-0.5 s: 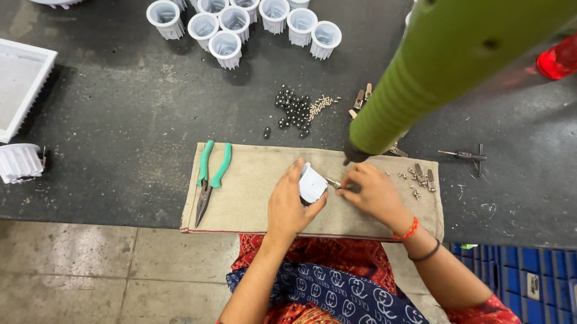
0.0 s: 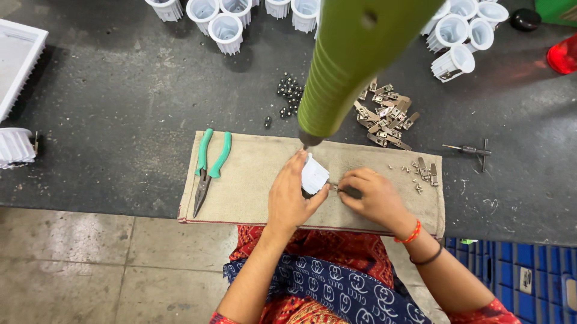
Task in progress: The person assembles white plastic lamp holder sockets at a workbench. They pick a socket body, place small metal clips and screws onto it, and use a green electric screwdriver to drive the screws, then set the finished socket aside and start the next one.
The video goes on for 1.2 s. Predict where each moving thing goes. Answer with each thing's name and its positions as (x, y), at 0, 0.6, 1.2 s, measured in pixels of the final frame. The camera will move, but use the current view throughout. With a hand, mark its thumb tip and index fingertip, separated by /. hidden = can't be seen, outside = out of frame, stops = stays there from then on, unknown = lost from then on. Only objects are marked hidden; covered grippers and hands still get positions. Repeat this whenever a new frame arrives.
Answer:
small metal clip: (334, 185) (319, 173) (316, 175)
right hand: (342, 197)/(344, 186) (322, 184)/(323, 171) (322, 184)/(322, 176)

